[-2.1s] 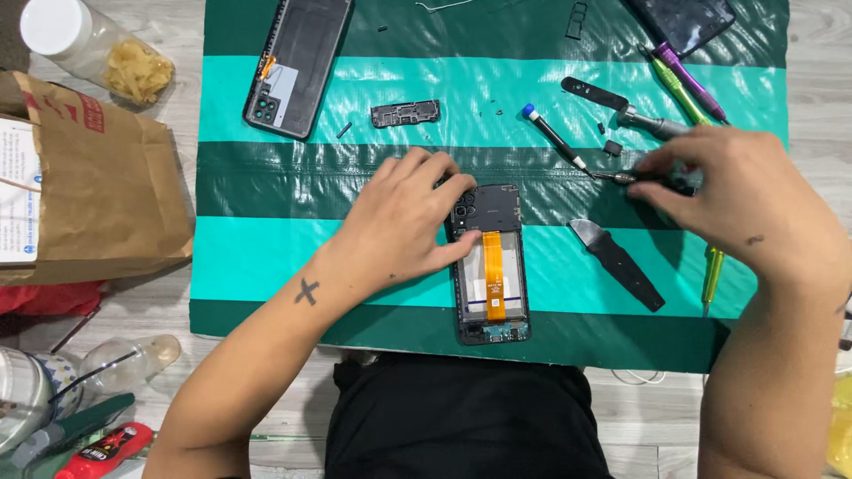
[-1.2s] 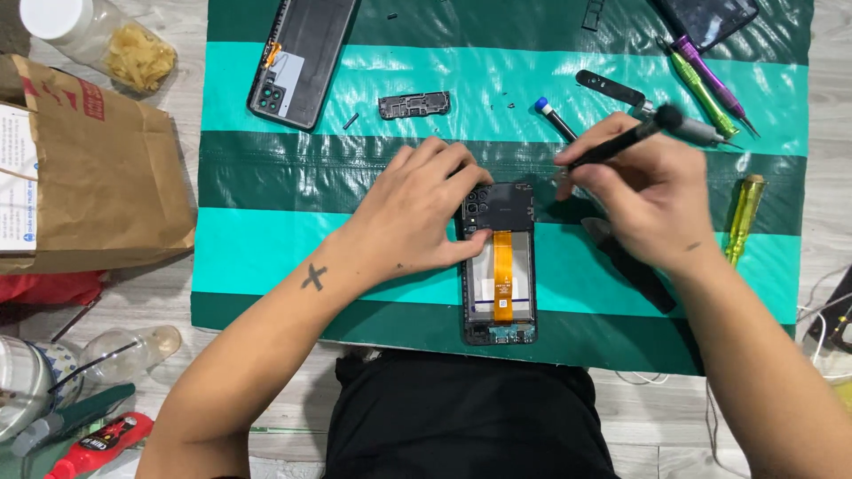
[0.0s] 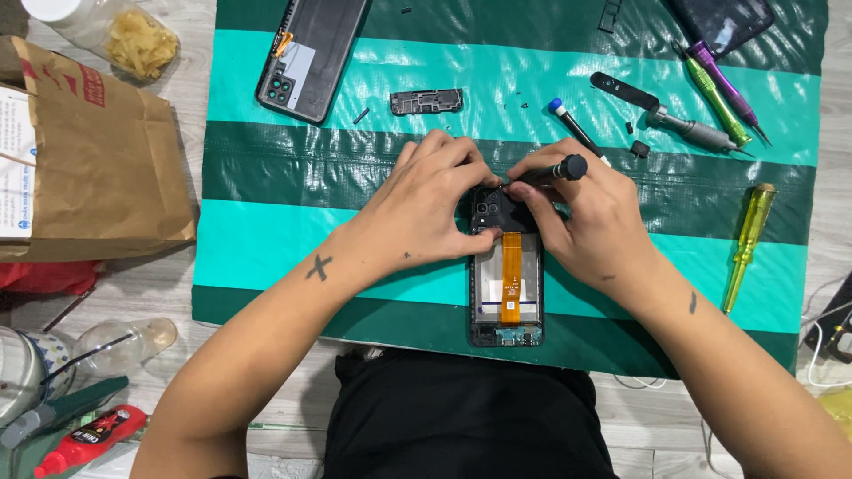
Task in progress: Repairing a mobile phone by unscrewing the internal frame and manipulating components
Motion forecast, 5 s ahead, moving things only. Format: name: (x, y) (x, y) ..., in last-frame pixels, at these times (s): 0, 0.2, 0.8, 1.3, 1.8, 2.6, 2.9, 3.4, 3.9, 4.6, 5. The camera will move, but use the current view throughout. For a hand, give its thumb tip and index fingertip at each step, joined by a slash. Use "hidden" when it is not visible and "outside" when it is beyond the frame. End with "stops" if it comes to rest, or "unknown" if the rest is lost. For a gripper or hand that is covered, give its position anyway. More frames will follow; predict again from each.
black precision screwdriver: (543, 174) (547, 173) (541, 181) (532, 170) (519, 158) (509, 159) (528, 157) hidden hidden (521, 166) (545, 153)
left hand: (487, 230)/(490, 188) (488, 232)/(488, 190) (489, 233)/(492, 187) (490, 235)/(487, 191) (486, 239)/(489, 192) (505, 182)/(558, 24) (511, 186)/(539, 32) (513, 187)/(533, 31) (516, 192)/(546, 61) (466, 252)/(468, 187) (477, 251)/(476, 192)
right hand: (522, 187)/(516, 175) (525, 186)/(520, 173) (520, 189)/(514, 179) (515, 187)/(531, 120) (519, 169)/(498, 109) (515, 174)/(502, 141) (532, 173)/(512, 126) (501, 176)/(490, 143) (502, 181)/(487, 147) (520, 173)/(512, 147) (538, 154)/(550, 106)

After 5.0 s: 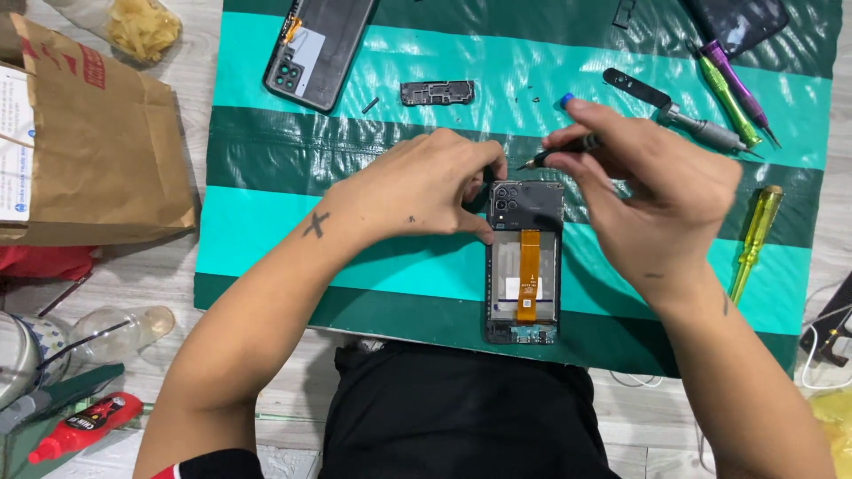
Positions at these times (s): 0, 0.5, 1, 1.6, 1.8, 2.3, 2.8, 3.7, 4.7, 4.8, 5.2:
black precision screwdriver: (562, 149) (532, 168) (530, 169) (513, 170) (517, 167) (520, 154) hidden hidden (513, 211) (512, 211) (505, 210)
left hand: (484, 247)/(486, 187) (477, 212)/(492, 181) (478, 210)/(489, 182) (477, 207)/(488, 182) (488, 212)/(487, 171) (483, 185)/(551, 59) (509, 195)/(544, 50) (507, 193)/(542, 88) (507, 237)/(552, 175) (503, 236)/(551, 175) (493, 237)/(549, 167)
right hand: (554, 150)/(571, 101) (523, 176)/(528, 129) (526, 177)/(524, 132) (526, 186)/(499, 139) (515, 179)/(505, 141) (523, 168)/(506, 125) (490, 185)/(486, 154) (503, 184)/(474, 139) (509, 224)/(496, 187) (510, 224)/(493, 187) (522, 234)/(485, 192)

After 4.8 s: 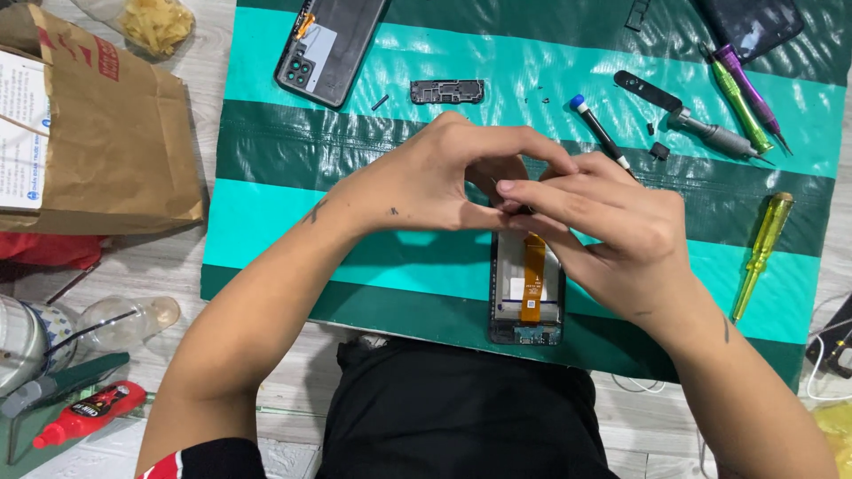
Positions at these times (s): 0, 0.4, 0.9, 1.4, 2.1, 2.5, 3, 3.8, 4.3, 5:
black precision screwdriver: (522, 210) (514, 209) (520, 205) (521, 202) (523, 201) (524, 199) (498, 191) hidden hidden hidden
left hand: (512, 235)/(563, 175) (501, 236)/(560, 166) (479, 217)/(571, 101) (478, 232)/(500, 180) (481, 226)/(497, 185) (477, 229)/(506, 179) stops
right hand: (519, 223)/(504, 186) (531, 234)/(495, 191) (525, 221)/(501, 177) (523, 220)/(506, 175) (522, 218)/(509, 175) (528, 216)/(509, 169) (504, 245)/(509, 235) (496, 234)/(507, 175) (501, 233)/(523, 190) (507, 224)/(529, 187)

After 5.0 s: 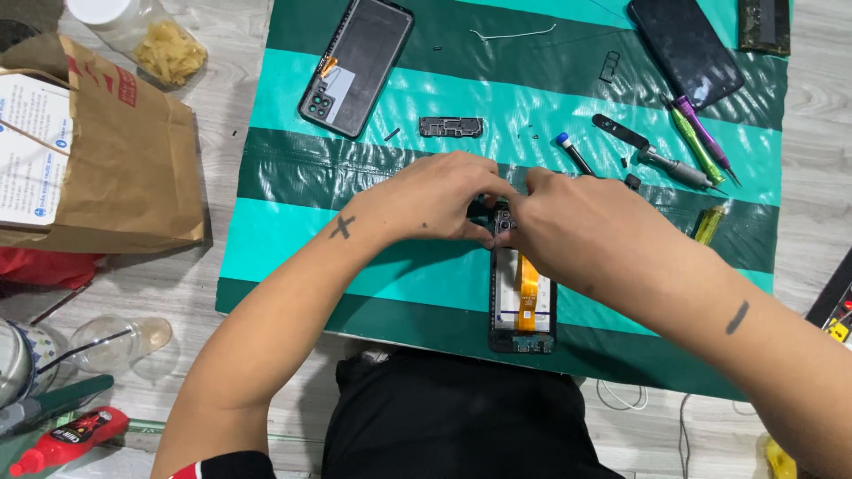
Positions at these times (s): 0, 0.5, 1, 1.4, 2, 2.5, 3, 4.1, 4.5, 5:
left hand: (479, 244)/(507, 204) (481, 245)/(508, 204) (479, 246)/(494, 208) (479, 247)/(492, 214) (477, 247)/(492, 211) (487, 245)/(490, 211) (485, 243)/(500, 209) (483, 244)/(511, 204) (477, 247)/(500, 207) (480, 245)/(489, 208)
right hand: (510, 238)/(527, 208) (519, 241)/(534, 212) (527, 239)/(516, 225) (513, 249)/(509, 214) (531, 235)/(517, 210) (526, 226)/(533, 204) (515, 233)/(537, 216) (506, 239)/(537, 227) (533, 246)/(518, 230) (513, 251)/(520, 238)

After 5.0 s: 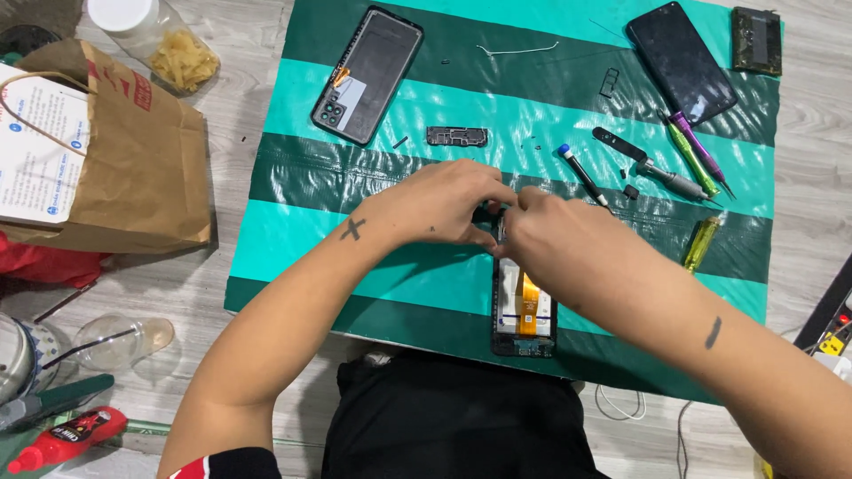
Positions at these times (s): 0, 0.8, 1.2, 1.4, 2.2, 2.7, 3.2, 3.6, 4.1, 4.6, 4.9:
black precision screwdriver: hidden (583, 213) (599, 208) (599, 209) (612, 207) (639, 220) (648, 222) (645, 222) (636, 225) (634, 218) (621, 222)
left hand: (484, 250)/(494, 215) (483, 252)/(516, 212) (515, 251)/(532, 222) (515, 251)/(532, 222) (530, 243)/(540, 210) (549, 230)/(556, 220) (546, 222)/(550, 220) (548, 224)/(553, 220) (547, 227)/(552, 223) (537, 228)/(559, 195) (530, 240)/(536, 216)
right hand: (518, 256)/(525, 244) (551, 222)/(592, 220) (581, 208)/(615, 210) (578, 211)/(611, 209) (587, 207)/(618, 202) (617, 219)/(641, 209) (626, 217)/(647, 210) (623, 222)/(644, 212) (617, 234)/(639, 216) (619, 229)/(634, 209) (609, 230)/(626, 215)

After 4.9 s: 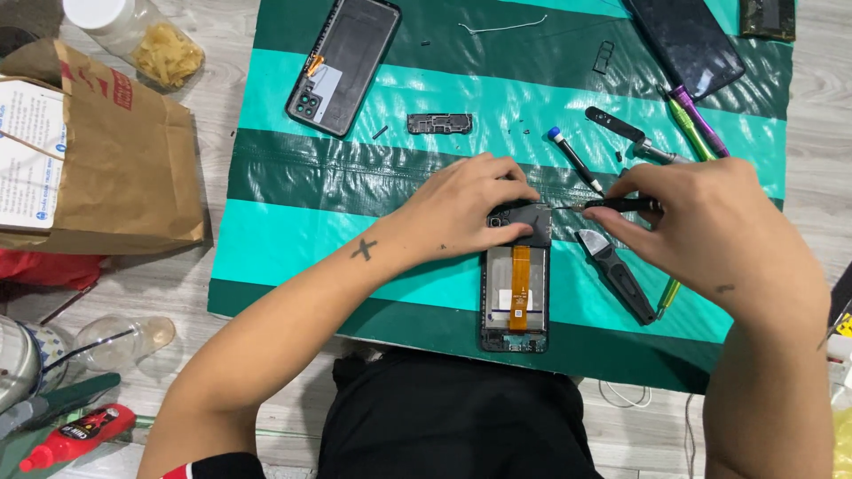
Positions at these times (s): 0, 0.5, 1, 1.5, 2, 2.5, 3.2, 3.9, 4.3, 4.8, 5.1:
black precision screwdriver: (619, 205) (610, 203) (586, 196) (567, 194) (562, 200) (562, 200) (568, 195) (588, 192) (705, 148) (683, 139) (677, 141)
left hand: (523, 228)/(529, 201) (522, 228)/(528, 206) (526, 228)/(528, 203) (525, 228)/(525, 204) (525, 227)/(528, 203) (524, 226)/(525, 199) (506, 254)/(528, 208) (492, 251)/(529, 204) (477, 130)/(488, 118) (507, 135)/(499, 131) (510, 124)/(503, 126)
right hand: (606, 214)/(624, 197) (593, 210)/(618, 196) (597, 225)/(584, 181) (581, 202)/(571, 188) (555, 182)/(594, 194) (555, 185)/(594, 199) (560, 201)/(598, 208) (571, 194)/(598, 193) (681, 150)/(714, 135) (664, 143)/(675, 127) (657, 147)/(670, 130)

